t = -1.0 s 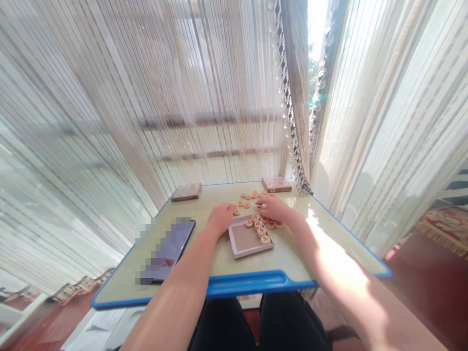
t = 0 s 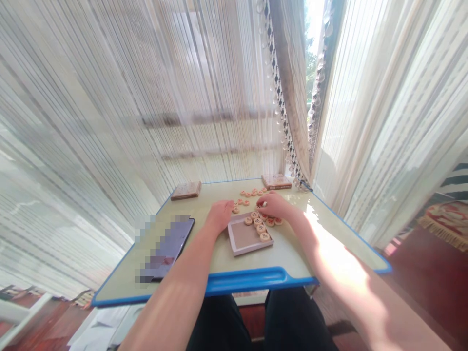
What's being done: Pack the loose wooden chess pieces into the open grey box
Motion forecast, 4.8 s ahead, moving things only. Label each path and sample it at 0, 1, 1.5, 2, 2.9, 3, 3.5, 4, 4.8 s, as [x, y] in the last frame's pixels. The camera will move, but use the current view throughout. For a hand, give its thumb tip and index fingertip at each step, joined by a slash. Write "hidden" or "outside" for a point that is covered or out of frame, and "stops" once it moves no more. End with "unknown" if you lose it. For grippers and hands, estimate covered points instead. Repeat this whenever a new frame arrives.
round wooden chess piece: [260, 206] [250, 216] [250, 215] [248, 220] stops
left hand: [232, 201]/[234, 209] [239, 216]/[242, 213] [242, 219]/[245, 211] [244, 225]/[248, 205] [251, 224]/[250, 211] [251, 224]/[250, 211] [246, 222]/[250, 211] [246, 221]/[250, 212] [227, 210]/[237, 204]
right hand: [259, 209]/[258, 208] [249, 222]/[248, 218] [250, 221]/[249, 217] [250, 217]/[250, 215] [252, 206]/[249, 205] [252, 206]/[249, 205] [252, 205]/[251, 206] [253, 206]/[251, 207] [254, 238]/[243, 201]

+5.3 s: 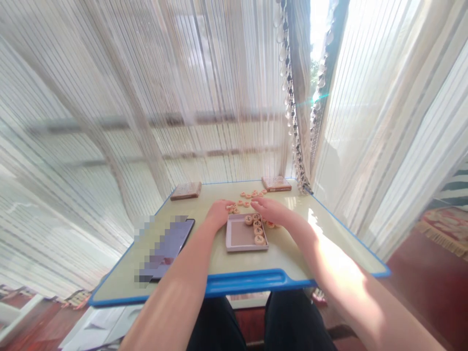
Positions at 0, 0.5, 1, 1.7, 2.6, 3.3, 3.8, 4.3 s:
round wooden chess piece: [260, 240] [260, 240] [260, 240] [260, 240] [255, 240] [253, 238] [268, 233] [266, 234]

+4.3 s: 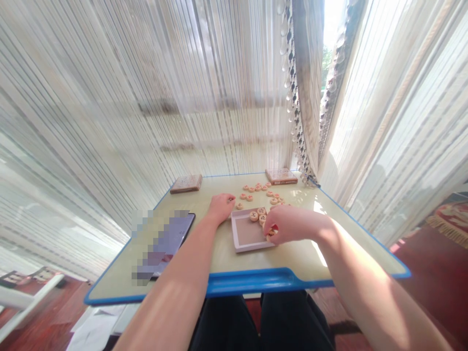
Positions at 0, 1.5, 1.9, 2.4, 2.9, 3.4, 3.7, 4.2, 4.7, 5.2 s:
round wooden chess piece: hidden hidden hidden [265, 197] [250, 195] [254, 199] [253, 227] [253, 228] [253, 218] [253, 218]
left hand: [233, 201]/[234, 199] [229, 200]/[233, 198] [230, 200]/[232, 195] [245, 197]/[243, 191] [252, 195]/[249, 195] [248, 197]/[249, 198] [237, 200]/[239, 198] [238, 201]/[240, 204] [242, 206]/[245, 205] [244, 212]/[249, 210]
right hand: [274, 239]/[266, 240] [275, 233]/[268, 237] [273, 214]/[266, 218] [256, 201]/[253, 195] [252, 199]/[248, 194] [254, 204]/[253, 199] [254, 231]/[254, 226] [254, 234]/[253, 234] [255, 226]/[255, 226] [256, 223]/[255, 225]

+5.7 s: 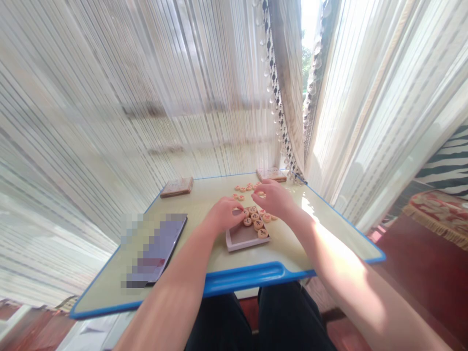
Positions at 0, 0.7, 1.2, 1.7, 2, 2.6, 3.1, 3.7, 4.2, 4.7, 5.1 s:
left hand: [245, 215]/[244, 213] [241, 213]/[243, 209] [237, 213]/[241, 208] [234, 212]/[238, 207] [234, 212]/[237, 207] [256, 224]/[257, 222] stops
right hand: [255, 195]/[255, 198] [256, 195]/[256, 198] [260, 203]/[258, 203] [259, 202]/[259, 203] [264, 201]/[263, 200] [264, 199]/[260, 202] [262, 200]/[259, 203] [262, 201]/[258, 204] [261, 201]/[257, 201] [261, 202]/[257, 201] [260, 205]/[255, 206]

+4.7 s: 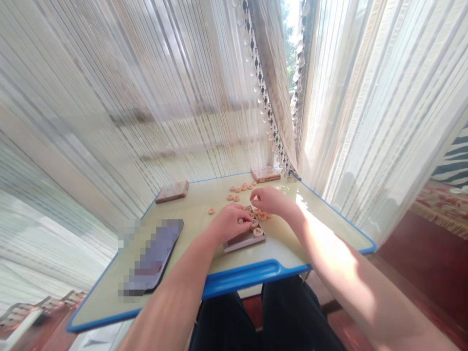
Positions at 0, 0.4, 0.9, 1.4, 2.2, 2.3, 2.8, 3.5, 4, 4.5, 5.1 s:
round wooden chess piece: hidden hidden hidden hidden hidden hidden hidden [269, 202] [261, 199] [258, 202] [238, 204]
left hand: [253, 225]/[254, 225] [251, 223]/[252, 224] [248, 221]/[252, 221] [255, 227]/[253, 225] [228, 200]/[228, 197] [227, 200]/[229, 200] [215, 203]/[220, 196] [218, 207]/[224, 202] [219, 208]/[225, 202] [219, 208]/[226, 201] [237, 207]/[240, 206]
right hand: [255, 201]/[252, 201] [255, 204]/[250, 206] [255, 216]/[253, 217] [256, 205]/[252, 207] [261, 196]/[258, 188] [261, 201]/[254, 195] [269, 194]/[264, 190] [271, 199]/[269, 201] [264, 206]/[259, 201] [260, 208]/[255, 203] [241, 211]/[233, 206]

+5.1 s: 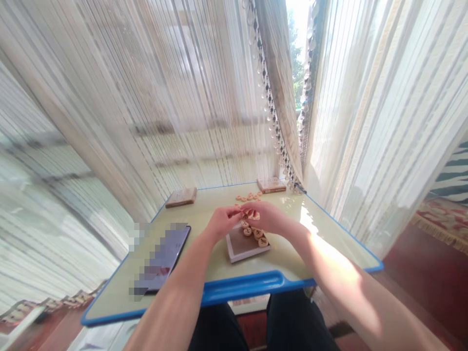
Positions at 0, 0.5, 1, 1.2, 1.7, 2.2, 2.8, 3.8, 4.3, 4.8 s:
round wooden chess piece: [245, 213] [244, 210] [243, 211] [248, 214] [246, 229] stops
left hand: [244, 215]/[246, 214] [242, 210]/[242, 211] [242, 210]/[241, 209] [235, 206]/[233, 202] [237, 220]/[241, 216] [241, 224]/[245, 223] [242, 222]/[246, 220] [243, 223]/[246, 221] [233, 223]/[241, 217] [233, 219]/[239, 218]
right hand: [247, 220]/[240, 214] [244, 215]/[244, 212] [244, 214]/[242, 211] [248, 220]/[247, 215] [249, 233]/[249, 232] [250, 232]/[250, 234] [251, 228]/[248, 228] [251, 228]/[249, 230] [265, 208]/[261, 208] unknown

